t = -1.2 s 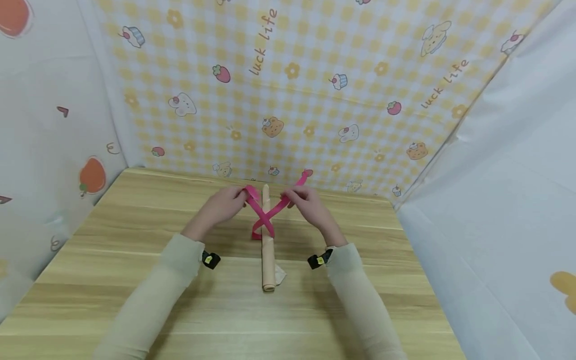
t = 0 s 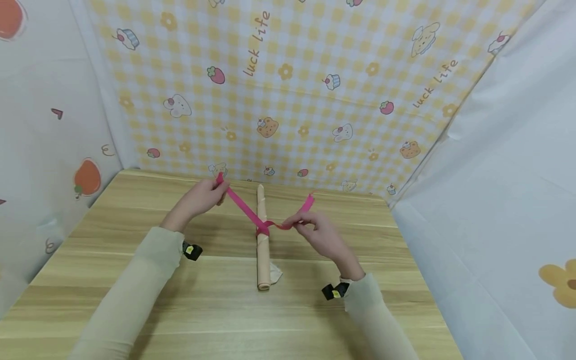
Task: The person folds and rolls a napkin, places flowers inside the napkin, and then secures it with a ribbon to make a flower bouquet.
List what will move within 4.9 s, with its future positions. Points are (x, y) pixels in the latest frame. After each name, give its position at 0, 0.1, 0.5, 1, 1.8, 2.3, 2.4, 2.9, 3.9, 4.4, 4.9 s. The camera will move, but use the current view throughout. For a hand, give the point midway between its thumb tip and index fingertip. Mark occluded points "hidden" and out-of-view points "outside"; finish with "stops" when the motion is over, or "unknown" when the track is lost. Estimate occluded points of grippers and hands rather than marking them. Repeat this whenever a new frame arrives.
right hand: (284, 228) (277, 237) (254, 266) (256, 256) (257, 233) (261, 231) (260, 232) (259, 226) (271, 234) (271, 230) (280, 224)

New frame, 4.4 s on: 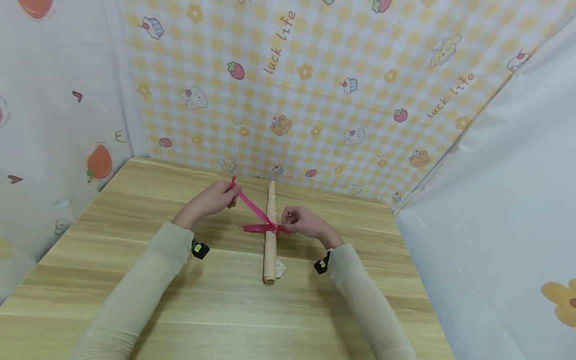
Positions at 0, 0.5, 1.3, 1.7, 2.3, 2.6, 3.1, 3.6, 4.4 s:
left hand: (233, 195) (231, 196) (228, 197) (226, 199) (210, 206) (205, 211) (199, 217) (199, 221) unknown
right hand: (280, 228) (289, 222) (287, 223) (301, 219) (302, 212) (313, 220) (323, 226) (325, 234) unknown

